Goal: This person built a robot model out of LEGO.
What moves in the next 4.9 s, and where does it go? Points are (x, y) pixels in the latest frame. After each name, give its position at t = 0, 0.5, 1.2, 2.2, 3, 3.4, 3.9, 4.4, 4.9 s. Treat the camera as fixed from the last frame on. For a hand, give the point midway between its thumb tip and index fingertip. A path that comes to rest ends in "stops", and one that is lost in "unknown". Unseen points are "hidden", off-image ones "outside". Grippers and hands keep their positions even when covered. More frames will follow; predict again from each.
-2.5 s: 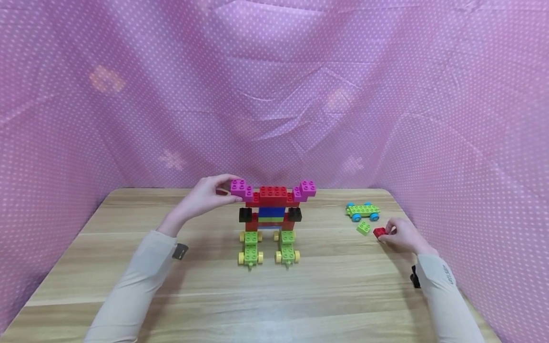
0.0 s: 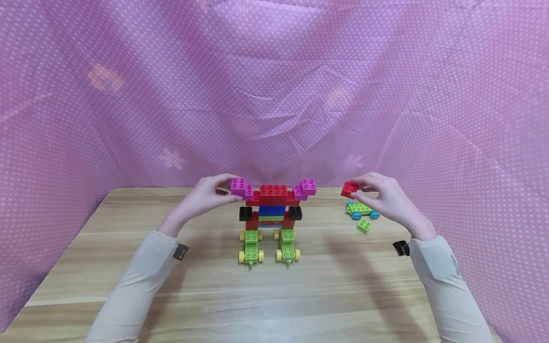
small red square brick: (349, 190) (330, 174) (292, 178) (275, 183) stops
right hand: (348, 190) (327, 176) (290, 179) (272, 185) (270, 186) stops

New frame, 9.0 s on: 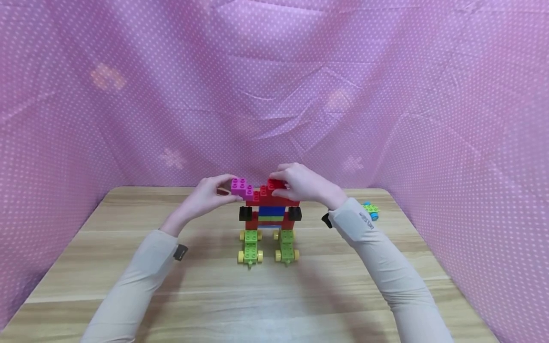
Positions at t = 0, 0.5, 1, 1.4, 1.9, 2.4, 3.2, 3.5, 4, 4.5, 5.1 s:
small lime green square brick: hidden hidden hidden hidden hidden (362, 228) (362, 228) (362, 228) (362, 226) (363, 227) (361, 213)
right hand: (267, 188) (267, 189) (269, 186) (270, 188) (273, 185) (305, 171) (357, 202) (361, 219) (360, 226) (361, 226) (361, 212)

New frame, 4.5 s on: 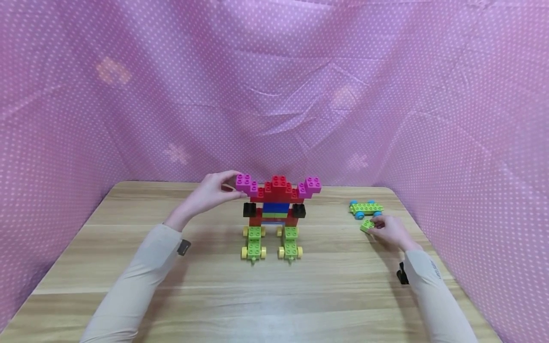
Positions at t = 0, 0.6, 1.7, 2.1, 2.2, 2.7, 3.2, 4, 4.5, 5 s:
small lime green square brick: (367, 226) (366, 212) (337, 172) (322, 169) (318, 169) (301, 166) (289, 170) (280, 175) stops
right hand: (365, 225) (365, 211) (335, 175) (321, 172) (316, 171) (300, 168) (287, 172) (278, 177) stops

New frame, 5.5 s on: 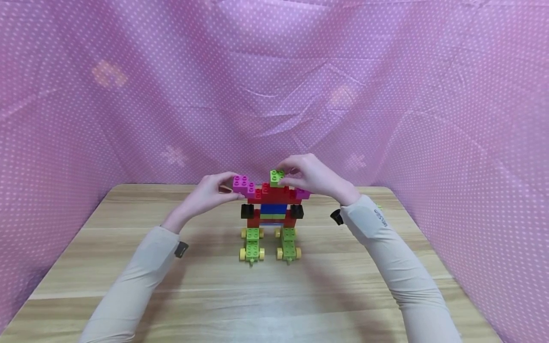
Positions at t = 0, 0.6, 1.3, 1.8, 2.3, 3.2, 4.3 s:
right hand: (274, 179) (274, 180) (274, 180) (274, 180) (274, 178) (328, 168) (359, 203)

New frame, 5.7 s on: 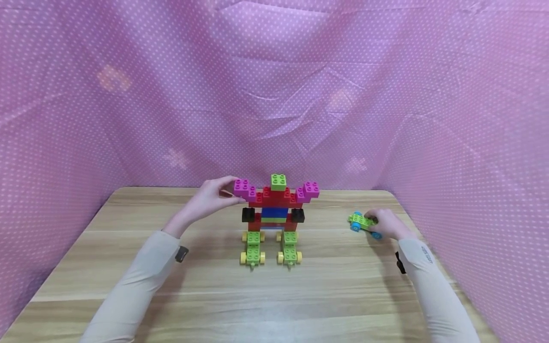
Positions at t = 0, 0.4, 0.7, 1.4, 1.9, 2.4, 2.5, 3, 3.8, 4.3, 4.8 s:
lime green car base with blue wheels: (365, 224) (369, 229) (375, 222) (372, 190) (346, 166) (332, 165) (326, 165) (316, 173) (285, 163) (274, 160) (274, 164)
right hand: (362, 223) (365, 226) (368, 220) (363, 189) (345, 170) (327, 166) (321, 166) (303, 168) (278, 170) (274, 171) (273, 171)

